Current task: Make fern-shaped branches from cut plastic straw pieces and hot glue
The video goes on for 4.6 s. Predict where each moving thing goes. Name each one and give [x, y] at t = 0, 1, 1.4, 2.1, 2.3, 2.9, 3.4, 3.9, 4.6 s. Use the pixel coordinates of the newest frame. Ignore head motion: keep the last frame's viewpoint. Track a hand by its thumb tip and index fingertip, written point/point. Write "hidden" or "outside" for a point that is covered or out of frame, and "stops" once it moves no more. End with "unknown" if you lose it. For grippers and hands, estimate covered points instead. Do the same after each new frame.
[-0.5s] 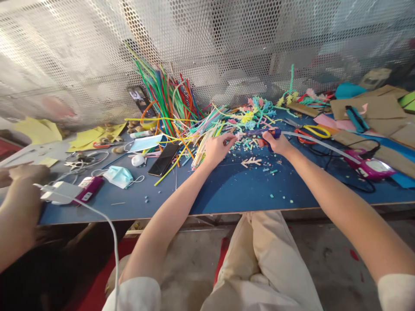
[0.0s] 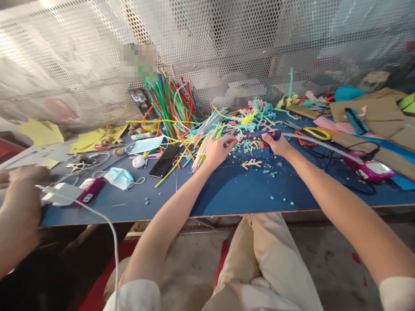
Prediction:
dark blue hot glue gun: [268, 136] [295, 122] [295, 132] stops
left hand: [238, 140]/[237, 142] [230, 134]/[230, 136] [234, 134]/[234, 138] [239, 136]/[237, 141] [239, 137]/[238, 141] [243, 139]/[240, 142] [242, 138]/[241, 139] [243, 140]/[241, 142] [240, 135]/[236, 140]
right hand: [261, 134]/[264, 149] [289, 125]/[298, 115] [252, 131]/[249, 131] [279, 109]/[276, 116] [278, 115]/[281, 109] [241, 136]/[242, 138] [241, 139]/[241, 141] [239, 143]/[240, 146] [253, 129]/[249, 130]

